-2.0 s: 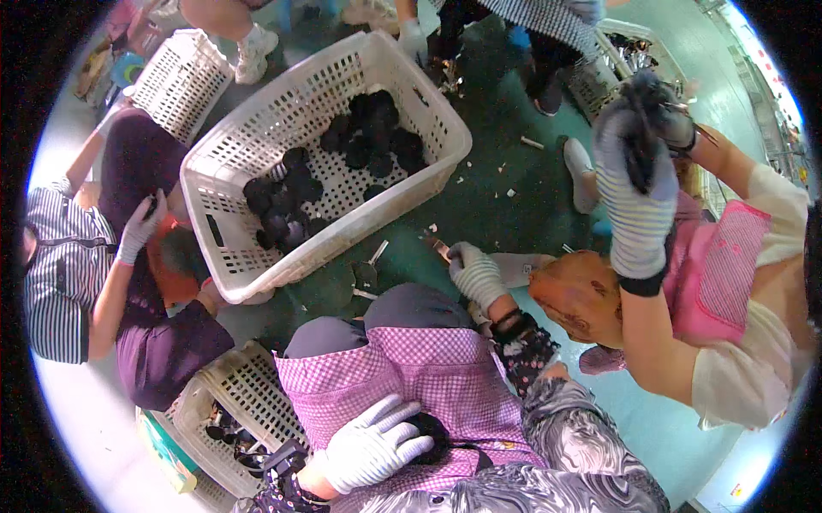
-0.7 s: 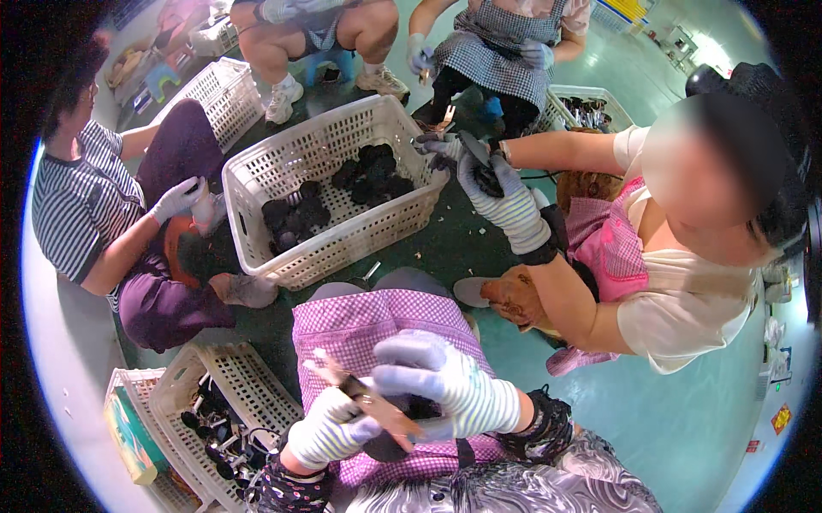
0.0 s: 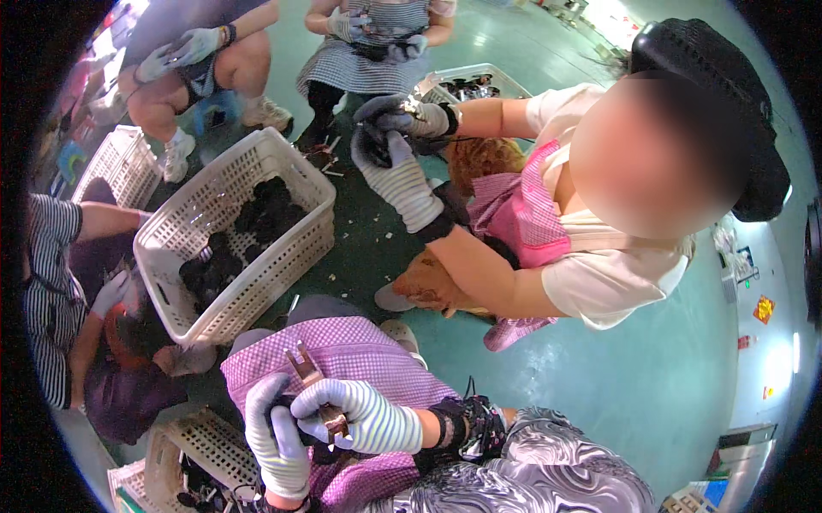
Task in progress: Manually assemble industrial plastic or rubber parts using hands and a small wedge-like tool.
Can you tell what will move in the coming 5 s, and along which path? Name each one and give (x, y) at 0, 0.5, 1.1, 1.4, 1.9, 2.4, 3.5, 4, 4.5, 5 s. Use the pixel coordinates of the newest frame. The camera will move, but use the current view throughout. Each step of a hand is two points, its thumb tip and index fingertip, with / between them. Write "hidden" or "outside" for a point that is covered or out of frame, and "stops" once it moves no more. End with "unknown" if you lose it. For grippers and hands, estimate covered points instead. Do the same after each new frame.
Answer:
forked copper metal clip: (317, 389) (338, 406) (310, 439) (309, 443) (317, 443) (340, 378) hidden hidden hidden hidden
black round disc: (285, 413) (259, 398) (258, 408) (272, 417) (297, 429) (342, 346) hidden hidden hidden hidden
striped work glove: (363, 417) (358, 420) (361, 447) (363, 447) (367, 441) (370, 420) (318, 402) (300, 450) (326, 431) (303, 425)
left hand: (286, 412)/(282, 383) (236, 393)/(267, 358) (219, 398)/(271, 364) (229, 403)/(284, 377) (276, 423)/(310, 394) (342, 421)/(340, 381) (173, 456)/(170, 457) (196, 421)/(220, 400) (225, 382)/(232, 348) (211, 372)/(205, 340)
right hand: (312, 426)/(298, 410) (363, 458)/(310, 420) (339, 445)/(329, 466) (323, 429)/(340, 465) (316, 424)/(344, 468) (338, 395)/(307, 373) (300, 386)/(283, 365) (255, 460)/(214, 424) (305, 430)/(253, 405) (271, 413)/(222, 392)

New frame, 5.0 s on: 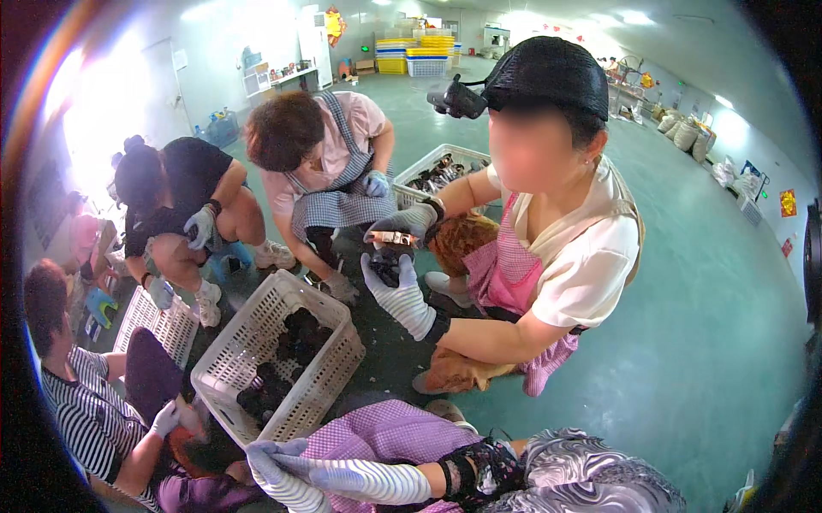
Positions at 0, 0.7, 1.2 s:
striped work glove: (360, 478) (288, 462) (360, 483)
left hand: (285, 450)/(278, 432) (235, 430)/(225, 414) (319, 424)/(329, 412)
right hand: (329, 463)/(293, 458) (330, 474)/(298, 463) (422, 264)/(400, 248)

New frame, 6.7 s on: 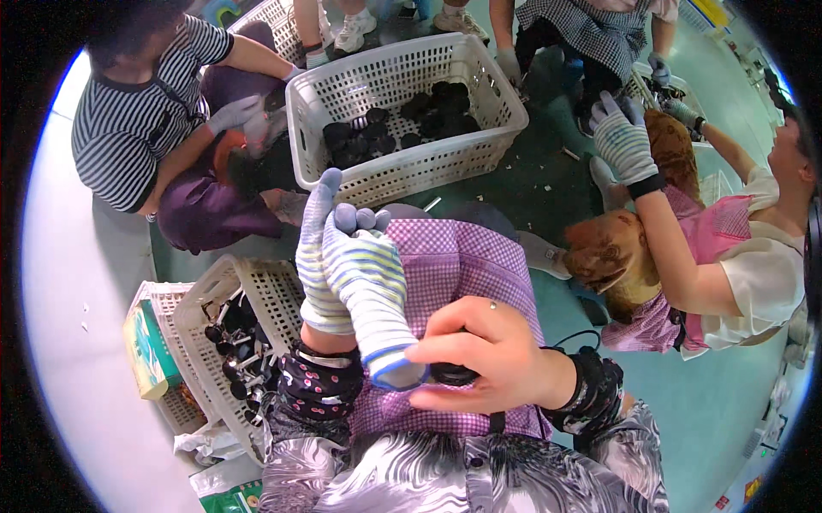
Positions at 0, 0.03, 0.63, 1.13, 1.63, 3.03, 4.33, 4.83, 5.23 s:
striped work glove: (369, 292) (371, 292) (503, 268) (483, 242) (506, 213) (540, 255) (528, 205) (469, 221) (454, 230)
left hand: (328, 202)/(341, 175) (328, 202)/(338, 176) (485, 314)/(469, 256) (482, 286)/(486, 267) (534, 296)/(534, 277) (556, 378)/(573, 369) (411, 286)/(417, 222) (394, 275)/(438, 256) (394, 266)/(431, 244)
right hand: (426, 384)/(418, 348) (421, 386)/(414, 350) (484, 301)/(496, 277) (474, 312)/(479, 291) (533, 214)/(519, 194) (567, 186)/(521, 169) (503, 176)/(495, 176) (454, 228)/(444, 223) (435, 236)/(432, 229)

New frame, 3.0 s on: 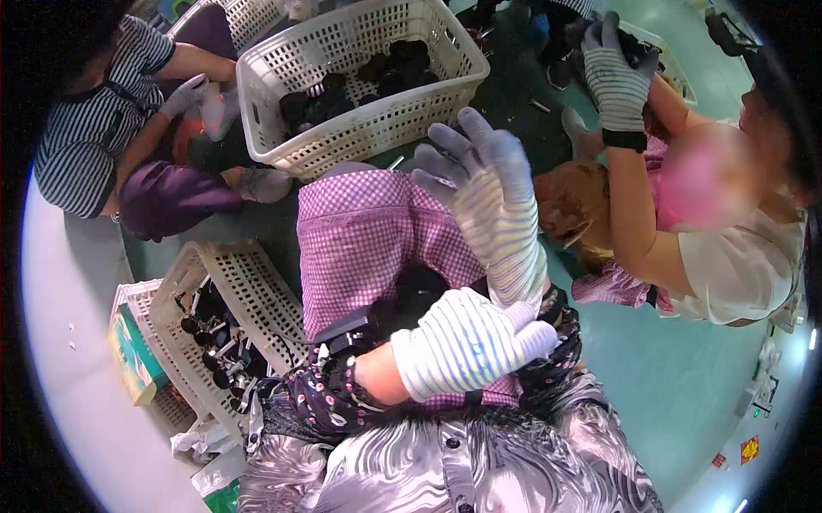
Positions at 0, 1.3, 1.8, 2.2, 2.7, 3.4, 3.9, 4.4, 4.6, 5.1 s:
forked copper metal clip: (394, 163) (394, 163) (394, 163) hidden hidden hidden hidden (496, 127) (512, 143) (406, 265)
black round disc: hidden (350, 231) (339, 227) hidden hidden (318, 257) (332, 203) (357, 207) (362, 204) (362, 212)
forked copper metal clip: hidden (378, 196) (378, 196) (378, 196) (373, 213) hidden hidden (460, 171) (460, 171) hidden
striped work glove: (495, 212) (491, 161) (434, 182) (421, 192) (401, 213) (397, 208) (453, 202) (503, 180) (524, 212) (464, 321)
left hand: (522, 344)/(539, 335) (352, 255)/(361, 186) (337, 245)/(381, 220) (334, 235)/(371, 208) (345, 244)/(375, 217) (334, 262)/(352, 272) (353, 214)/(384, 209) (353, 219)/(376, 181) (366, 215)/(375, 158) (370, 232)/(369, 164)
right hand: (521, 136)/(471, 122) (462, 133)/(455, 134) (419, 190)/(409, 186) (401, 199)/(399, 193) (385, 222)/(371, 217) (382, 217)/(368, 214) (435, 205)/(425, 192) (478, 155)/(480, 145) (489, 184)/(487, 170) (446, 303)/(409, 309)

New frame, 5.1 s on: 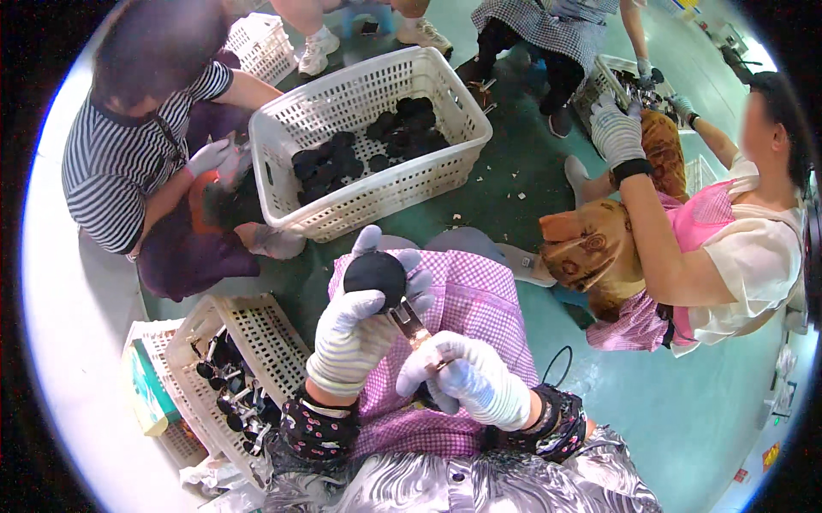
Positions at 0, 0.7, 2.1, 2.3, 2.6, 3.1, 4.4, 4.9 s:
forked copper metal clip: (417, 332) (394, 330) (204, 330) (232, 428) (271, 470) hidden hidden hidden
black round disc: (375, 278) (375, 304) (260, 308) (252, 410) (277, 473) hidden hidden hidden
striped work glove: (473, 377) (456, 370) (461, 297) (463, 293) (449, 299) (428, 272) (474, 254) (472, 252)
left hand: (383, 298)/(380, 232) (320, 283)/(400, 273) (255, 310)/(265, 297) (248, 402)/(252, 397) (282, 445)/(288, 445) (229, 418)/(232, 421) (336, 210)/(345, 245) (327, 203)/(339, 237)
right hand: (455, 363)/(421, 367) (417, 325)/(408, 372) (439, 268)/(422, 224) (446, 256)/(420, 227) (429, 256)/(404, 236) (374, 252)/(357, 229) (465, 199)/(454, 226) (461, 198)/(448, 226)

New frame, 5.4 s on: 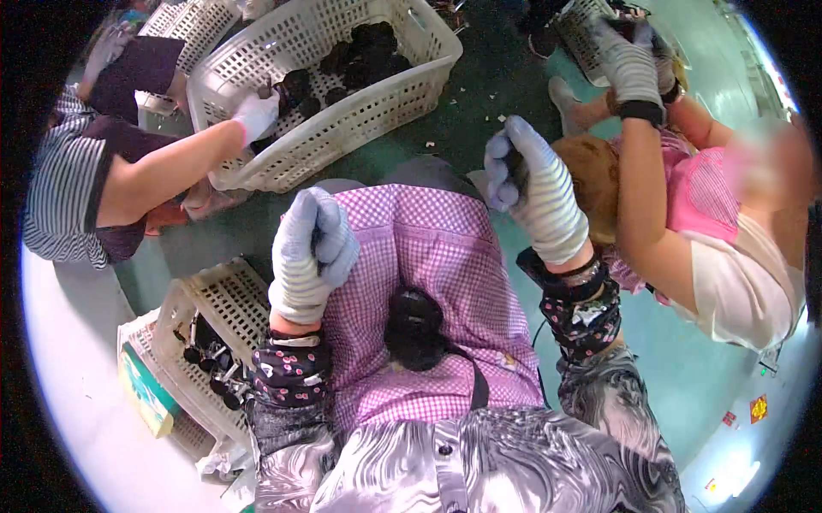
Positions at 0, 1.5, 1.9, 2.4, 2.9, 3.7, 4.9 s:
forked copper metal clip: (430, 146) (440, 168) (479, 158) (561, 241) (543, 264) (502, 284) (490, 377)
black round disc: hidden hidden hidden hidden hidden (455, 330) (397, 301)
striped work glove: (539, 190) (454, 195) (500, 192) (569, 269) (558, 289) (526, 306) (523, 377)
left hand: (309, 194)/(330, 233) (302, 231)/(320, 272) (388, 257)/(402, 278) (478, 338)/(478, 308) (474, 335)/(468, 319) (469, 320)/(466, 304) (339, 295)/(418, 252)
right hand: (517, 134)/(498, 163) (442, 193)/(444, 184) (475, 174)/(471, 165) (538, 249)/(529, 233) (525, 269)/(517, 254) (481, 308)/(475, 277) (564, 414)/(460, 361)

